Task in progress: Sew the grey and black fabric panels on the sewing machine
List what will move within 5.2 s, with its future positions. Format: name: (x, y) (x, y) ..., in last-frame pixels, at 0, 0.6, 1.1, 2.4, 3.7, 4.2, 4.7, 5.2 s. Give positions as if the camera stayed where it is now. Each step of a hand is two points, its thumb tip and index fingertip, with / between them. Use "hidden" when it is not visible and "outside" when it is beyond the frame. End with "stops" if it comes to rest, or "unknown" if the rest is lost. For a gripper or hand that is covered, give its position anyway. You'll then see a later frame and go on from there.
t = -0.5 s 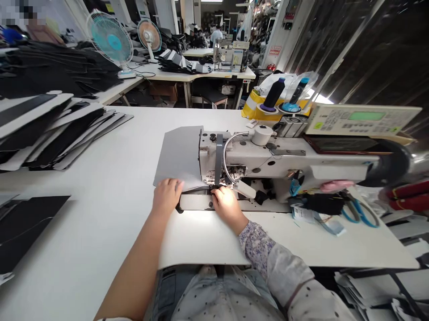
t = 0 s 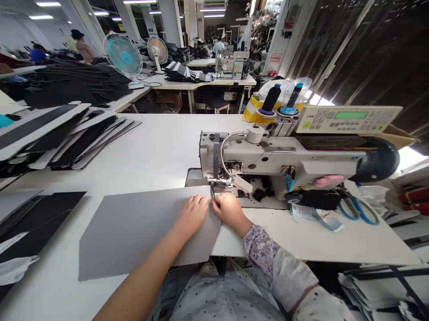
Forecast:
grey fabric panel: (147, 230) (149, 219) (148, 219) (143, 240) (156, 240) (149, 232) (149, 223) (154, 205)
black fabric panel: (40, 227) (40, 227) (40, 227) (149, 209) (163, 209) (151, 203) (154, 195) (160, 182)
left hand: (206, 208)/(209, 204) (206, 197)/(212, 191) (208, 198)/(213, 190) (180, 221)/(196, 211) (104, 210)/(98, 212) (204, 201)/(206, 190) (203, 196)/(214, 189) (201, 189)/(207, 188)
right hand: (214, 202)/(218, 209) (213, 199)/(216, 205) (212, 198)/(217, 205) (214, 198)/(218, 204) (184, 255)/(177, 251) (207, 208)/(203, 208) (214, 196)/(211, 195) (215, 194)/(211, 194)

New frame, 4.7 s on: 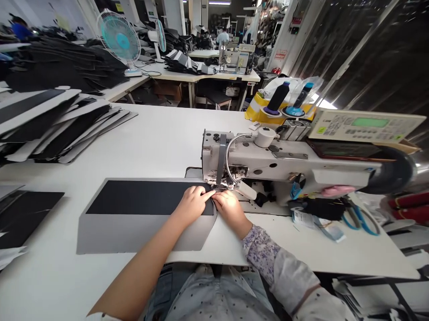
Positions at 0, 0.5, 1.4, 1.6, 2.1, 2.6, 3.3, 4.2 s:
grey fabric panel: (142, 227) (149, 207) (153, 202) (152, 227) (148, 247) (149, 238) (151, 211) (185, 267)
black fabric panel: (149, 197) (156, 182) (156, 178) (146, 201) (139, 225) (143, 214) (150, 187) (150, 234)
left hand: (202, 199)/(214, 192) (200, 191)/(206, 190) (197, 196)/(196, 192) (199, 201)/(198, 199) (205, 197)/(211, 192) (206, 204)/(215, 199) (199, 186)/(207, 188) (204, 202)/(208, 193)
right hand: (214, 199)/(210, 198) (214, 198)/(210, 197) (215, 192)/(215, 193) (212, 192)/(216, 194) (212, 199)/(210, 195) (216, 205)/(216, 204) (243, 192)/(241, 195) (243, 201)/(232, 194)

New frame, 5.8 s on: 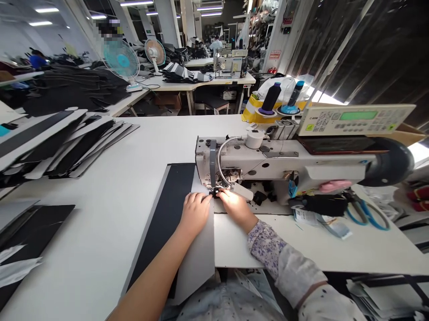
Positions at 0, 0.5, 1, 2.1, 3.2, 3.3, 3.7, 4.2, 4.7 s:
grey fabric panel: (196, 250) (196, 235) (199, 234) (197, 228) (198, 217) (198, 218) (198, 195) (199, 191) (199, 188)
black fabric panel: (164, 225) (166, 211) (172, 199) (166, 205) (172, 193) stops
small black fabric tab: hidden hidden hidden hidden hidden hidden (214, 203) (212, 197) (215, 192)
small white label: hidden hidden hidden (210, 195) hidden hidden (204, 188) hidden hidden
left hand: (208, 204)/(212, 196) (207, 196)/(208, 193) (207, 207)/(210, 197) (206, 192)/(203, 195) (204, 188)/(205, 191) (206, 192)/(207, 192) (211, 209)/(211, 210) (204, 201)/(209, 199) (207, 199)/(212, 195)
right hand: (223, 199)/(215, 196) (223, 190)/(220, 186) (272, 210)/(267, 206) (215, 201)/(215, 203) (255, 199)/(252, 196) (249, 200)/(247, 196) (213, 206)/(214, 204) (215, 201)/(212, 201) (220, 195)/(215, 192)

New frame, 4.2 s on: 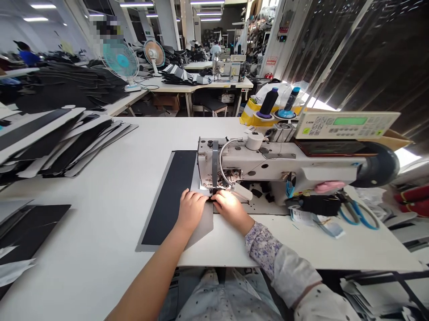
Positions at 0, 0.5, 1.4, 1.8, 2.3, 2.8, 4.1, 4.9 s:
grey fabric panel: (198, 192) (198, 189) (195, 183) (195, 177) (192, 174) (170, 188) (177, 189) (175, 178)
black fabric panel: (172, 194) (172, 193) (177, 177) (178, 173) (172, 180) (158, 208) (159, 201) (160, 190)
small black fabric tab: hidden hidden hidden hidden hidden (177, 169) (180, 167) (180, 160)
small black fabric tab: (211, 197) (214, 192) hidden hidden hidden (193, 178) (195, 176) (194, 167)
small white label: hidden hidden hidden hidden (197, 168) (181, 181) (184, 178) (184, 169)
left hand: (204, 201)/(208, 200) (207, 199)/(211, 195) (202, 198)/(205, 196) (202, 191)/(204, 190) (200, 196)/(205, 192) (206, 205)/(215, 200) (209, 221)/(212, 209) (202, 207)/(210, 204)
right hand: (215, 202)/(211, 201) (220, 196)/(214, 193) (212, 206)/(210, 202) (212, 201)/(211, 194) (213, 200)/(213, 196) (212, 212)/(218, 217) (216, 217)/(220, 221) (213, 210)/(212, 206)

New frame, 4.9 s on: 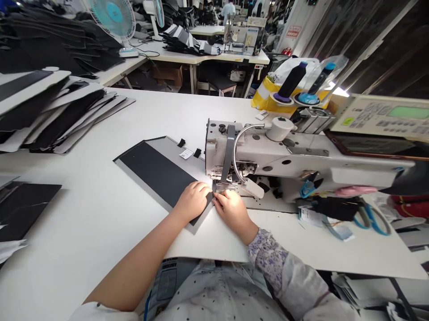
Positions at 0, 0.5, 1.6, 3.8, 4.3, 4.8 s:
grey fabric panel: (176, 162) (175, 152) (144, 181) (223, 188) stops
black fabric panel: (159, 175) (158, 164) (139, 203) (207, 181) stops
long light grey strip with black edge: hidden hidden hidden (420, 298) outside (185, 166)
small black fabric tab: (182, 143) (180, 135) (146, 161) hidden hidden (120, 278)
small black fabric tab: (198, 152) (196, 143) (172, 159) hidden hidden (147, 229)
small white label: (186, 154) (185, 145) (160, 168) hidden hidden (148, 247)
left hand: (204, 196)/(213, 194) (204, 181)/(209, 181) (207, 188)/(214, 186) unknown
right hand: (215, 200)/(214, 196) (216, 188)/(215, 185) (215, 189)/(215, 192) (377, 285)/(378, 288) outside/(411, 289) outside/(210, 312)

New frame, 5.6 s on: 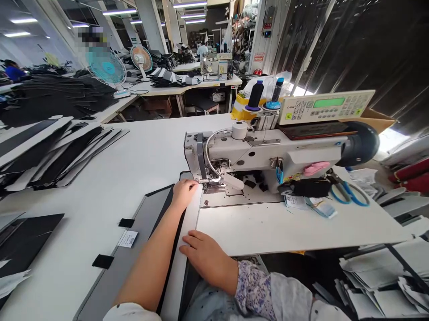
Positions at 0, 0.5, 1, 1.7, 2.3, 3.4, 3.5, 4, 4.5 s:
grey fabric panel: (127, 259) (134, 262) (136, 272) (148, 268) (150, 253) (168, 206) (169, 200) (172, 183) (173, 170)
black fabric panel: (168, 245) (161, 228) (168, 219) (180, 277) (184, 267) (183, 196) (183, 193) (185, 186) (183, 182)
long light grey strip with black edge: (184, 245) (186, 252) (191, 254) (196, 266) (196, 260) (201, 222) (201, 217) (202, 192) (201, 187)
small black fabric tab: (103, 261) (108, 266) (116, 270) (119, 290) (129, 262) (151, 206) (152, 200) (160, 179) (162, 167)
small black fabric tab: (126, 223) (130, 225) (136, 228) (137, 241) (144, 223) (159, 182) (160, 178) (167, 162) (168, 153)
small white label: (127, 239) (130, 241) (138, 245) (141, 256) (148, 236) (163, 190) (164, 187) (170, 168) (170, 159)
left hand: (196, 184)/(197, 184) (198, 186)/(199, 186) (201, 186)/(201, 185) (199, 198)/(206, 192) (203, 199)/(206, 193) (201, 206)/(206, 199) (201, 205)/(206, 198) (198, 212)/(205, 205) (200, 201)/(204, 197)
right hand: (188, 254)/(182, 250) (193, 267)/(190, 263) (197, 263)/(197, 262) (209, 260)/(205, 261) (209, 238)/(208, 243) (210, 256)/(207, 253) (210, 256)/(207, 254) (209, 226)/(203, 224) (206, 206)/(203, 204)

